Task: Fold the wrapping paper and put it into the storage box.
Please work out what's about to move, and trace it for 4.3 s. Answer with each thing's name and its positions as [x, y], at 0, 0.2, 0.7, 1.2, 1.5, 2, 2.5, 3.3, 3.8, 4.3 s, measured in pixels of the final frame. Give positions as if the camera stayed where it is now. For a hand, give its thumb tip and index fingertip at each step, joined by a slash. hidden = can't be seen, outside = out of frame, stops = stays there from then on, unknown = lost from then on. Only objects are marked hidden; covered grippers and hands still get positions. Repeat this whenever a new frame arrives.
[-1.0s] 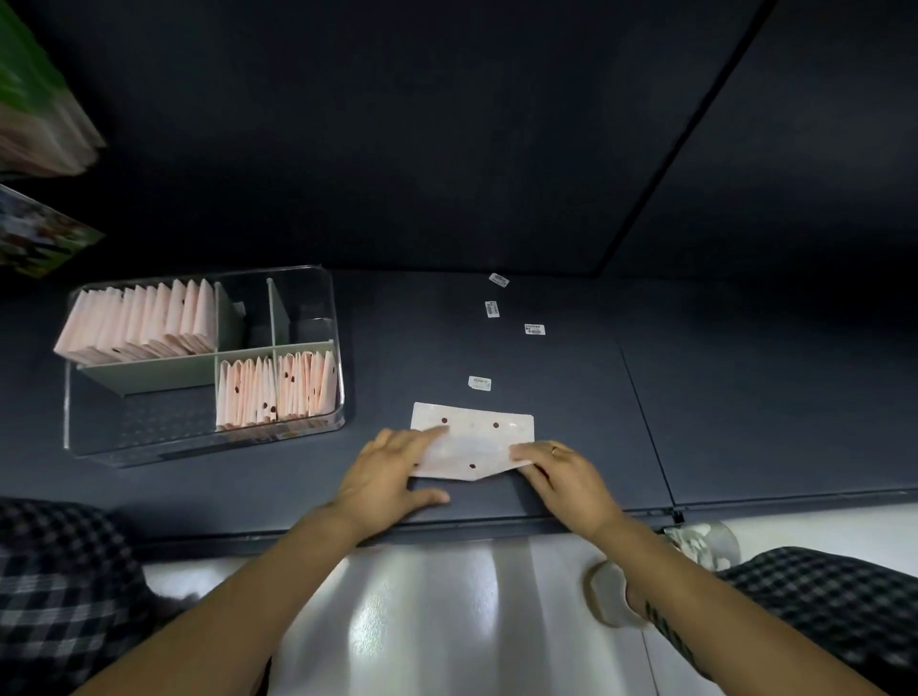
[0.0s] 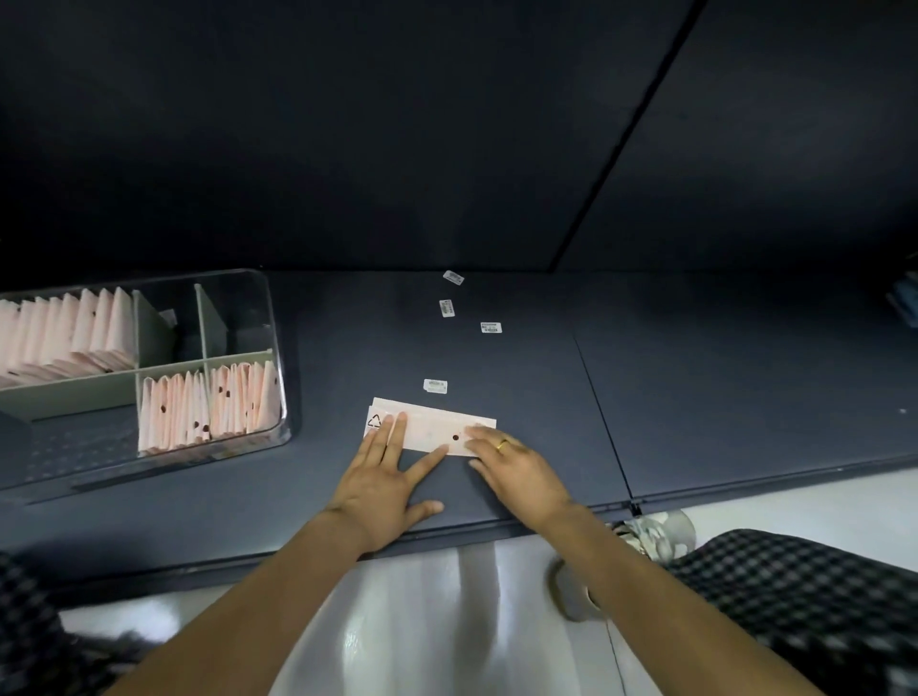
pale pink dotted wrapping paper: [430, 428] [430, 426] [428, 446] [432, 439] [433, 438] [431, 451] [431, 444] [336, 404] [266, 375] [258, 379]
left hand: [443, 494]/[446, 433] [444, 492]/[445, 434] [411, 499]/[419, 484] [410, 445]/[401, 452] [450, 521]/[438, 451] [459, 524]/[453, 459] [421, 450]/[402, 437] [273, 438]/[266, 395] [265, 451]/[266, 399] [258, 446]/[256, 389]
right hand: [479, 476]/[473, 455] [507, 492]/[496, 470] [426, 511]/[429, 495] [442, 446]/[455, 461] [442, 445]/[451, 460] [423, 401]/[410, 408] [434, 401]/[420, 397] [345, 403]/[345, 412] [272, 381]/[283, 386] [258, 382]/[274, 389]

